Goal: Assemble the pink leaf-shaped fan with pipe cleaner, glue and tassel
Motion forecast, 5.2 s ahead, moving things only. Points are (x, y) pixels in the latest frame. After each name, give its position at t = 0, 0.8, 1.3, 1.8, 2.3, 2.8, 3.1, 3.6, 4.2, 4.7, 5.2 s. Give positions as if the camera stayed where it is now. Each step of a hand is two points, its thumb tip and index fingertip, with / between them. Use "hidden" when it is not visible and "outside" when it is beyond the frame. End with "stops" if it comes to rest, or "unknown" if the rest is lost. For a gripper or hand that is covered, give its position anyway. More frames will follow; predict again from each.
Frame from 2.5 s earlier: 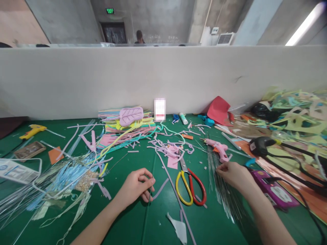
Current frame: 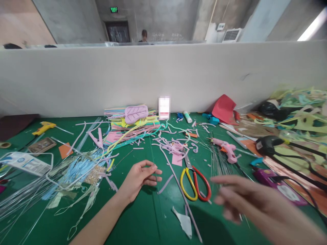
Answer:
bunch of dark green wire stems: (156, 180) (156, 183) (154, 170) (151, 158) (150, 157) (150, 152) (150, 152) (151, 148) (148, 157) (150, 158) (154, 149)
left hand: (159, 166)/(155, 169) (157, 166)/(154, 169) (155, 163)/(157, 164) (153, 150)/(154, 146) (151, 151)/(154, 150) (155, 145)/(157, 144) (154, 143)/(157, 142) (157, 140)/(159, 141) (159, 139)/(161, 144) (160, 140)/(161, 144) (160, 145)/(162, 146)
right hand: (221, 195)/(213, 185) (152, 179)/(153, 179) (153, 178)/(151, 179) (153, 177)/(148, 176) (152, 179)/(149, 178) (151, 125)/(143, 120) (152, 127)/(145, 123) (152, 127)/(147, 119) (156, 127)/(158, 120) (158, 124)/(159, 116) (155, 129)/(157, 121)

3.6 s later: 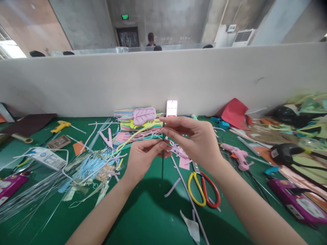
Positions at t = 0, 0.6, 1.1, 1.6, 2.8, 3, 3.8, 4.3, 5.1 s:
bunch of dark green wire stems: (163, 150) (159, 158) (161, 159) (165, 151) (165, 155) (164, 155) (169, 157) (168, 160) (168, 161)
left hand: (168, 142)/(169, 143) (170, 141)/(171, 146) (170, 142)/(172, 146) (171, 146)/(172, 148) (175, 145)/(174, 147) (174, 144)/(173, 146) (180, 145)/(176, 147) (182, 146)/(177, 147) (182, 147)/(178, 149)
right hand: (165, 130)/(160, 122) (168, 129)/(169, 122) (170, 127)/(170, 119) (168, 131)/(169, 123) (175, 122)/(177, 122) (172, 123)/(174, 123) (237, 179)/(238, 185) (235, 179)/(233, 177) (229, 175)/(235, 185)

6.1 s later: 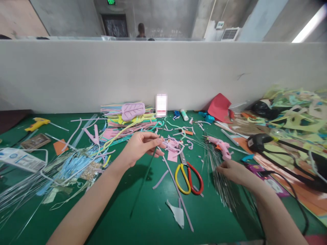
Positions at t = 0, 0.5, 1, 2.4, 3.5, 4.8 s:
bunch of dark green wire stems: (153, 156) (153, 152) (153, 151) (139, 138) (133, 140) (128, 138)
single dark green wire stem: (221, 170) (219, 214) (197, 205) (141, 131) hidden hidden
left hand: (165, 141)/(163, 143) (159, 134)/(156, 136) (159, 135)/(157, 139) (142, 145)/(141, 143) (137, 146)/(143, 154) (135, 141)/(142, 147)
right hand: (216, 168)/(224, 174) (213, 219)/(224, 227) (191, 192)/(192, 202) (139, 165)/(138, 167) (157, 172)/(152, 165) (252, 76)/(253, 73)

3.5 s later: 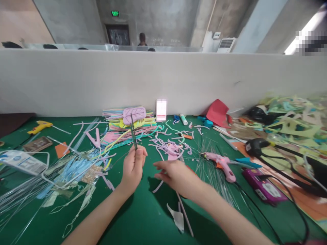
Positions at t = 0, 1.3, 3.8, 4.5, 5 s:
single dark green wire stem: hidden (241, 94) hidden (146, 138) hidden
left hand: (139, 149)/(145, 156) (137, 144)/(144, 150) (142, 149)/(144, 162) (146, 151)/(153, 138) (144, 152)/(155, 147)
right hand: (158, 175)/(153, 168) (245, 85)/(246, 82) unknown

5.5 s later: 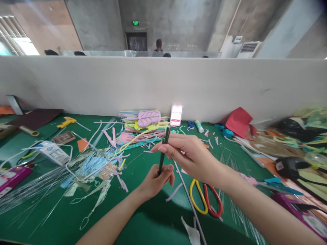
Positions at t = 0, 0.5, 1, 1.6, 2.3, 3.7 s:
bunch of dark green wire stems: (163, 151) (163, 149) (166, 150) (166, 152) (170, 154) (169, 153)
bundle of thin silver wires: (52, 180) (52, 180) (52, 180) (52, 180) (48, 184) (74, 186)
left hand: (172, 165)/(170, 186) (171, 164)/(167, 185) (163, 171)/(166, 163) (164, 174)/(167, 175) (60, 178)/(54, 173) (77, 185)/(79, 175)
right hand: (160, 145)/(161, 160) (157, 155)/(154, 162) (163, 147)/(161, 151) (158, 156)/(157, 156) (164, 159)/(164, 162) (162, 159)/(163, 161)

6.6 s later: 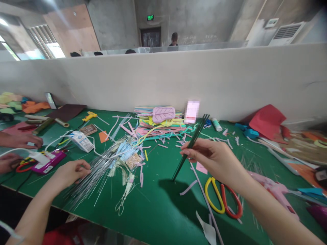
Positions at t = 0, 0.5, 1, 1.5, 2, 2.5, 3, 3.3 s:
bunch of dark green wire stems: (190, 148) (187, 149) (159, 152) (164, 172) (137, 189) (150, 189) (182, 144) (186, 144)
bundle of thin silver wires: (96, 172) (95, 173) (93, 175) (91, 175) (88, 176) stops
left hand: (93, 171)/(89, 171) (94, 175)/(91, 175) (84, 185)/(80, 191) (84, 187)/(81, 189) (112, 186)/(107, 175) (115, 176)/(115, 169) (169, 134)/(172, 121) (193, 127)/(197, 116)
right hand: (184, 151)/(183, 152) (180, 153)/(179, 154) (156, 156)/(157, 165) (156, 166)/(157, 175) (120, 166)/(123, 173) (135, 172)/(142, 184) (172, 136)/(174, 142) (169, 133)/(177, 147)

